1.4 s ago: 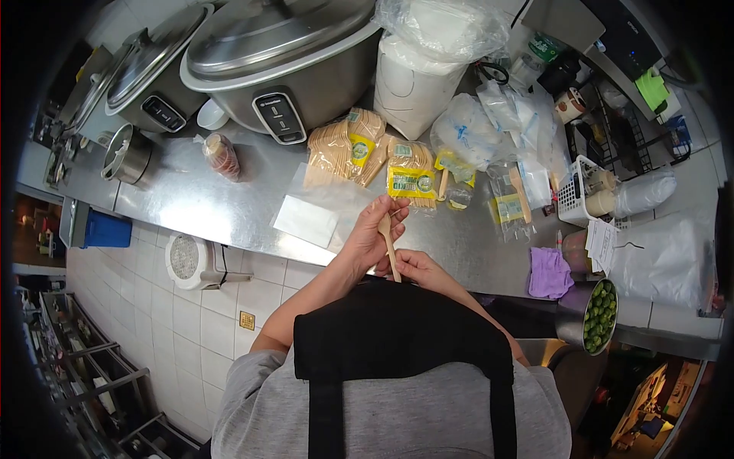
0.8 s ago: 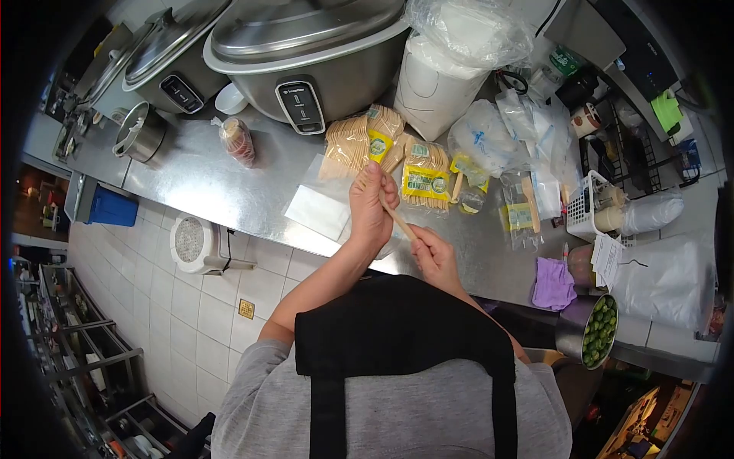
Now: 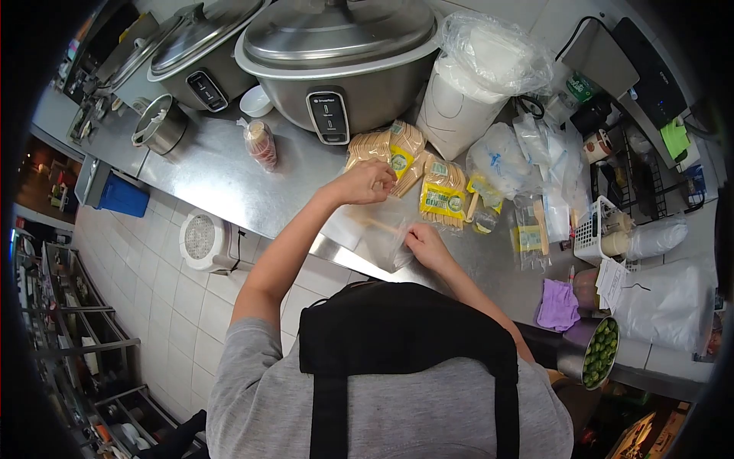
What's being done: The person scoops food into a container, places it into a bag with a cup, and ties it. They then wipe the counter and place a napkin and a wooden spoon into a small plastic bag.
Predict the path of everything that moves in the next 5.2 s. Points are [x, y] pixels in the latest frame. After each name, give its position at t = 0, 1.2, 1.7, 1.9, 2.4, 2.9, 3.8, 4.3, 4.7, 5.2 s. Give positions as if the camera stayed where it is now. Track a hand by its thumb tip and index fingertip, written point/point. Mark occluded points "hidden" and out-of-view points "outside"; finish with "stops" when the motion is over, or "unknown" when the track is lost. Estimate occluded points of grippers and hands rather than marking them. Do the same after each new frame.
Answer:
wooden spoon and fork set: [378, 225] hidden hidden hidden hidden hidden [457, 242] hidden hidden hidden
small clear plastic bag: [369, 232] [390, 182] [403, 188] [414, 192] [394, 177] [412, 211] [444, 247] stops
white folded napkin: [347, 231] [330, 188] hidden hidden hidden hidden [429, 238] [430, 242] [437, 241] [413, 245]
left hand: [382, 194]/[382, 190] [369, 159]/[365, 161] [383, 177]/[380, 173] [379, 179]/[377, 178] [366, 164]/[364, 163] [392, 194]/[393, 189] [390, 257]/[389, 255] [395, 233]/[390, 231] [434, 272]/[450, 242] [424, 250]/[440, 236]
right hand: [404, 235]/[404, 236] [460, 161]/[464, 159] [429, 169]/[432, 165] [467, 168]/[472, 169] [447, 193]/[448, 185] [408, 191]/[391, 158] [487, 275]/[487, 277] [495, 248]/[494, 254] [495, 249]/[494, 255] [461, 254]/[464, 241]

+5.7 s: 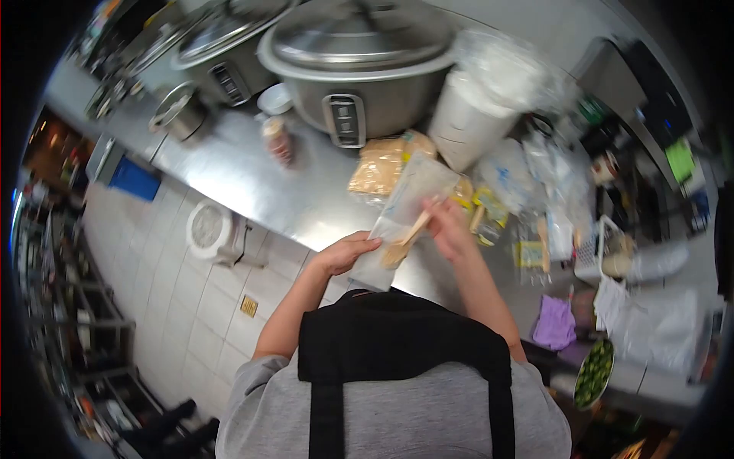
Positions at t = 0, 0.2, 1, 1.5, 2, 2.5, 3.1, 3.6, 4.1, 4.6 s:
wooden spoon and fork set: [406, 240] [391, 221] hidden hidden hidden hidden hidden hidden hidden hidden
small clear plastic bag: [404, 220] [376, 207] [310, 188] [339, 229] [339, 234] [386, 227] [400, 220] [395, 223] [412, 218] [411, 228]
white folded napkin: [387, 248] [367, 235] [345, 225] [336, 220] [342, 239] [390, 237] [406, 230] [401, 233] [415, 226] [412, 237]
left hand: [381, 238]/[394, 241] [363, 242]/[377, 226] [320, 203]/[321, 191] [328, 247]/[335, 255] [330, 231]/[352, 229] [379, 222]/[386, 223] [394, 218]/[398, 217] [389, 219]/[394, 219] [405, 216]/[413, 219] [395, 211]/[410, 219]
right hand: [425, 206]/[420, 196] [384, 185]/[380, 178] [329, 191]/[325, 185] [359, 242]/[360, 245] [364, 236]/[365, 241] [461, 204]/[464, 206] [689, 149]/[686, 159] [691, 160]/[687, 164] [673, 179]/[670, 175] [418, 215]/[420, 181]

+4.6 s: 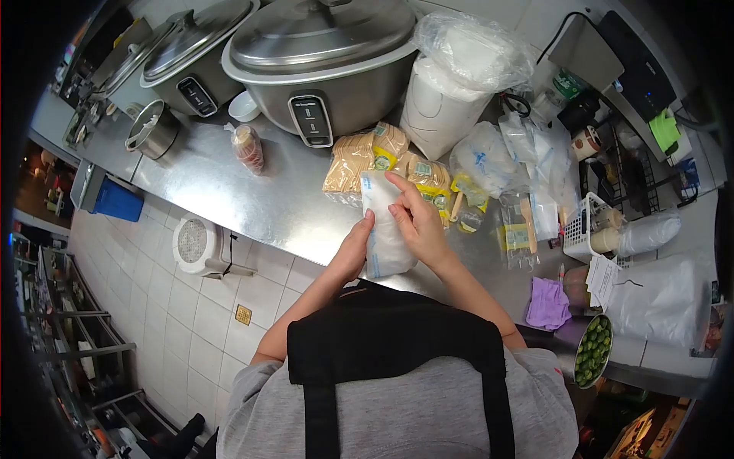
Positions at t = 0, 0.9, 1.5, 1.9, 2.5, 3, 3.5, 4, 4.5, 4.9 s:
small clear plastic bag: [387, 225] [479, 193] [547, 204] [545, 214] stops
white folded napkin: [388, 234] [480, 189] hidden hidden hidden hidden hidden hidden hidden hidden
small clear plastic bag: hidden hidden hidden hidden hidden [500, 181] [483, 228] [454, 230] [437, 230] [435, 232]
left hand: [368, 209]/[386, 214] [375, 205]/[368, 186] [371, 219]/[373, 207] [408, 228]/[415, 219] [404, 235]/[411, 224] [422, 234]/[431, 224] [464, 248]/[468, 240] [410, 228]/[414, 221] [412, 222]/[428, 206] [412, 222]/[423, 197]
right hand: [390, 211]/[389, 176] [499, 213]/[495, 212] [545, 222]/[549, 219] [542, 296]/[550, 291] [500, 203]/[503, 199] [510, 188]/[509, 194] [466, 273]/[466, 264] [546, 271]/[557, 267] [453, 220]/[456, 219] [467, 232]/[457, 228]

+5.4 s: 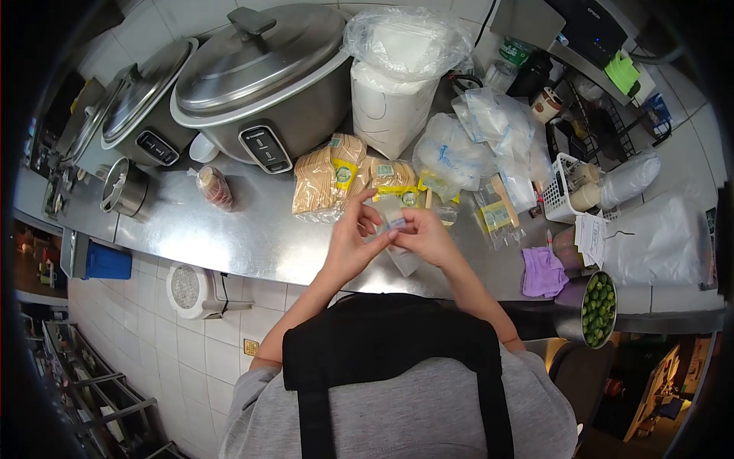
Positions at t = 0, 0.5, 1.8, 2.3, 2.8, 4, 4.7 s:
small clear plastic bag: [397, 235] [396, 259] [426, 259] [399, 266] [411, 270] [366, 209] [352, 204]
left hand: [391, 232]/[376, 192] [391, 239]/[380, 207] [417, 262]/[412, 246] [400, 240]/[391, 210] [398, 241]/[392, 209] [308, 238]/[338, 210] [349, 249]/[365, 226]
right hand: [388, 235]/[392, 232] [401, 244]/[406, 244] [433, 252]/[434, 250] [393, 254]/[402, 254] [398, 253]/[406, 252] [394, 259]/[381, 227] [481, 123]/[484, 110]

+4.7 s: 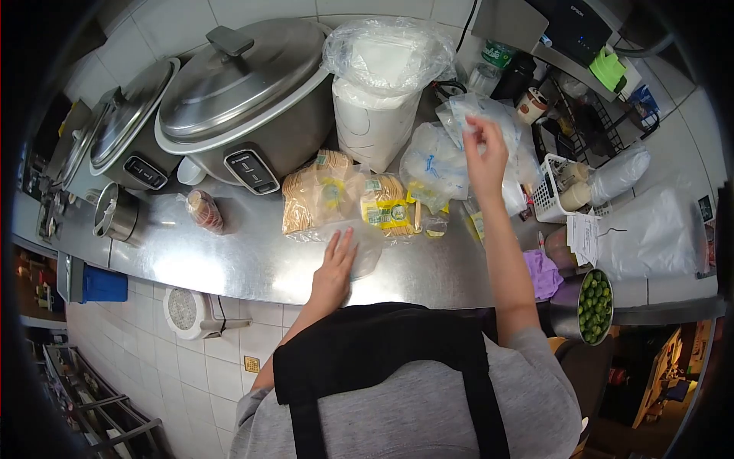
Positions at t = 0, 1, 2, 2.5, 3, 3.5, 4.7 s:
small clear plastic bag: [341, 224] [352, 227] [352, 227] [352, 227] [352, 227] [352, 227] [386, 212]
white folded napkin: hidden hidden hidden hidden hidden [370, 55] [419, 278]
left hand: [342, 268]/[356, 244] [347, 282]/[349, 255] stops
right hand: [466, 134]/[469, 120] [394, 57]/[389, 50] [395, 58]/[384, 50] [391, 55]/[386, 53] [392, 56]/[387, 55] [389, 51]/[387, 50] [434, 272]/[430, 249]

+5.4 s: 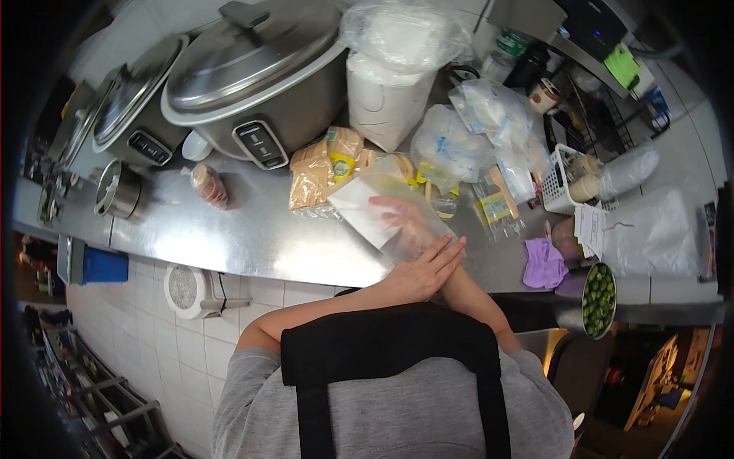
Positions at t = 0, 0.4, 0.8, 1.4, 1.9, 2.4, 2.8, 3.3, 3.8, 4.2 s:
small clear plastic bag: [392, 216] [339, 251] [344, 247] [360, 248] stops
white folded napkin: [366, 211] [321, 259] stops
wooden spoon: hidden hidden hidden [429, 190] [443, 194] [417, 249] [401, 253] [393, 248] [399, 244] [405, 237]
wooden fork: [505, 193] [505, 193] [505, 193] [505, 193] [505, 193] [505, 193] [506, 191] [502, 196] [526, 202] [504, 215]
clear cutlery wrapper with yellow label: [494, 207] [494, 207] [494, 207] [494, 207] [494, 207] [494, 207] [496, 206] [497, 207] [521, 210] [505, 239]
left hand: [431, 277]/[459, 250] [380, 290]/[397, 270] [313, 262]/[317, 252] [366, 242]/[368, 229] [398, 249]/[403, 240] [409, 229]/[419, 227] [398, 231]/[411, 225] [387, 227]/[401, 223] [391, 218]/[408, 216] [388, 206]/[412, 209]
right hand: [386, 218]/[374, 203] [339, 258]/[328, 251] [351, 259]/[343, 245] [428, 195]/[436, 197] [448, 200]/[453, 203] [440, 257]/[438, 264] [503, 217]/[504, 214] [513, 213]/[516, 212] [541, 211]/[540, 206] [533, 232]/[537, 232]

